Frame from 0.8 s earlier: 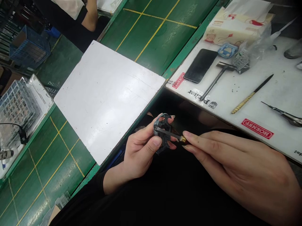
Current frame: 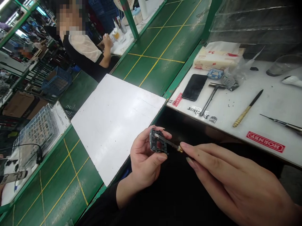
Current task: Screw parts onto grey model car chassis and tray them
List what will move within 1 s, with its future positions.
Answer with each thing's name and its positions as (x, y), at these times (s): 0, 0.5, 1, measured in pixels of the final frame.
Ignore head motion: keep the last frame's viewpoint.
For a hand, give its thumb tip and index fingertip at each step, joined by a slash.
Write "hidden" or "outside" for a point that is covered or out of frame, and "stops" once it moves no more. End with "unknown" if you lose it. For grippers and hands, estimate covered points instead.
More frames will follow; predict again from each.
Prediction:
left hand: (166, 157)/(155, 129) (163, 157)/(149, 132) (164, 161)/(149, 135)
right hand: (196, 159)/(176, 146) (193, 161)/(175, 146) (198, 168)/(179, 152)

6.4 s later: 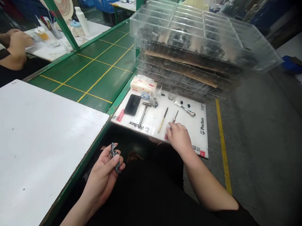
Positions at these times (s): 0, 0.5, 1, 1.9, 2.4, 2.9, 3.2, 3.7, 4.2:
grey model car body: (115, 157) (134, 158) (138, 165) (140, 167) (142, 168) (142, 167) (138, 166) (136, 169) (134, 169)
flat file with dark red handle: (174, 121) (169, 125) stops
left hand: (122, 153)/(117, 145) (138, 164)/(132, 146) (142, 176)/(136, 152) (141, 164)/(139, 153) (144, 168)/(141, 154) (146, 169)/(140, 151) (141, 163)/(138, 150) (138, 166)/(137, 153) (137, 168)/(135, 153)
right hand: (169, 128)/(168, 124) (150, 141)/(147, 141) (139, 158)/(148, 165) (141, 166)/(144, 171) (144, 173)/(146, 176) (142, 171)/(146, 173) (146, 160)/(141, 161) (139, 167)/(138, 154) (136, 170)/(139, 164)

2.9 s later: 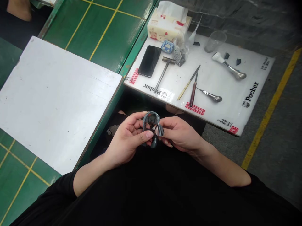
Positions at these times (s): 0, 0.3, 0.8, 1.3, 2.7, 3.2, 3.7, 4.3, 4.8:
grey model car body: (152, 129) (147, 128) (144, 130) (142, 130) (142, 131) (143, 132) (144, 131) (147, 136) (153, 127)
left hand: (155, 131)/(151, 114) (150, 125)/(149, 113) (146, 127)/(147, 115) (145, 129)/(145, 115) (144, 129)/(143, 115) (145, 131)/(146, 117) (147, 136)/(145, 115) (147, 133)/(153, 123) (158, 147)/(152, 124)
right hand: (150, 132)/(156, 136) (156, 123)/(152, 124) (147, 128)/(149, 117) (144, 131)/(148, 126) (145, 131)/(152, 132) (144, 133)/(150, 128) (147, 129)/(152, 129) (148, 130)/(150, 119) (155, 129)/(159, 114)

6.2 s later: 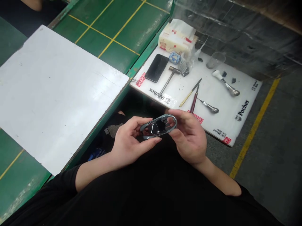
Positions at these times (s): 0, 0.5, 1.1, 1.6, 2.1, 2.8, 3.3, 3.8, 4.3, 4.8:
grey model car body: (159, 127) (155, 126) (148, 124) (153, 127) (154, 130) (155, 129) (155, 127) (153, 130) stops
left hand: (161, 145)/(153, 122) (155, 139)/(154, 123) (151, 133)/(144, 124) (146, 125)/(146, 121) (152, 125)/(150, 124) (152, 126)/(153, 126) (154, 130)/(153, 123) (151, 123)/(151, 121) (154, 131)/(153, 124) (154, 126)/(153, 121)
right hand: (167, 131)/(167, 110) (163, 119)/(157, 114) (155, 121)/(144, 118) (156, 114)/(153, 113) (153, 115)/(153, 114) (154, 114)/(153, 113) (157, 112)/(155, 112) (155, 116)/(152, 115) (158, 113)/(156, 113) (157, 115)/(155, 115)

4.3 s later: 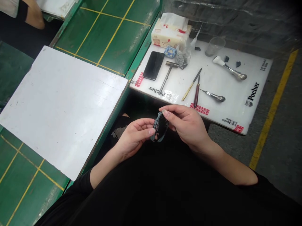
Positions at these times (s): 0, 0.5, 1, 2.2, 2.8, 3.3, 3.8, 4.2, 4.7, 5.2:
left hand: (158, 129)/(157, 122) (158, 124)/(157, 119) (156, 126)/(158, 121) (159, 136)/(154, 119) (156, 134)/(155, 118) (155, 130)/(157, 118) (158, 133)/(155, 118) (160, 135)/(156, 125) (156, 128)/(152, 122) (155, 126)/(153, 120)
right hand: (160, 111)/(158, 111) (159, 113)/(157, 113) (163, 109)/(160, 110) (157, 120)/(161, 123) (159, 119)/(166, 125) (156, 129)/(158, 118) (158, 124)/(162, 127) (155, 126)/(163, 130) (161, 118)/(166, 128) (162, 119)/(162, 129)

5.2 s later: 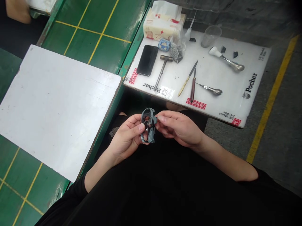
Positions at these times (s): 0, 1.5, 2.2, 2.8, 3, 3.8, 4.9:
left hand: (148, 124)/(147, 118) (155, 138)/(148, 121) (154, 132)/(146, 118) (150, 128)/(146, 120) (149, 127)/(148, 120) (154, 135)/(148, 119) (154, 135)/(146, 120)
right hand: (155, 117)/(157, 126) (154, 120)/(163, 129) (149, 129)/(156, 128) (149, 128)/(157, 130) (148, 130)/(156, 128) (149, 131)/(155, 127) (151, 131)/(156, 131)

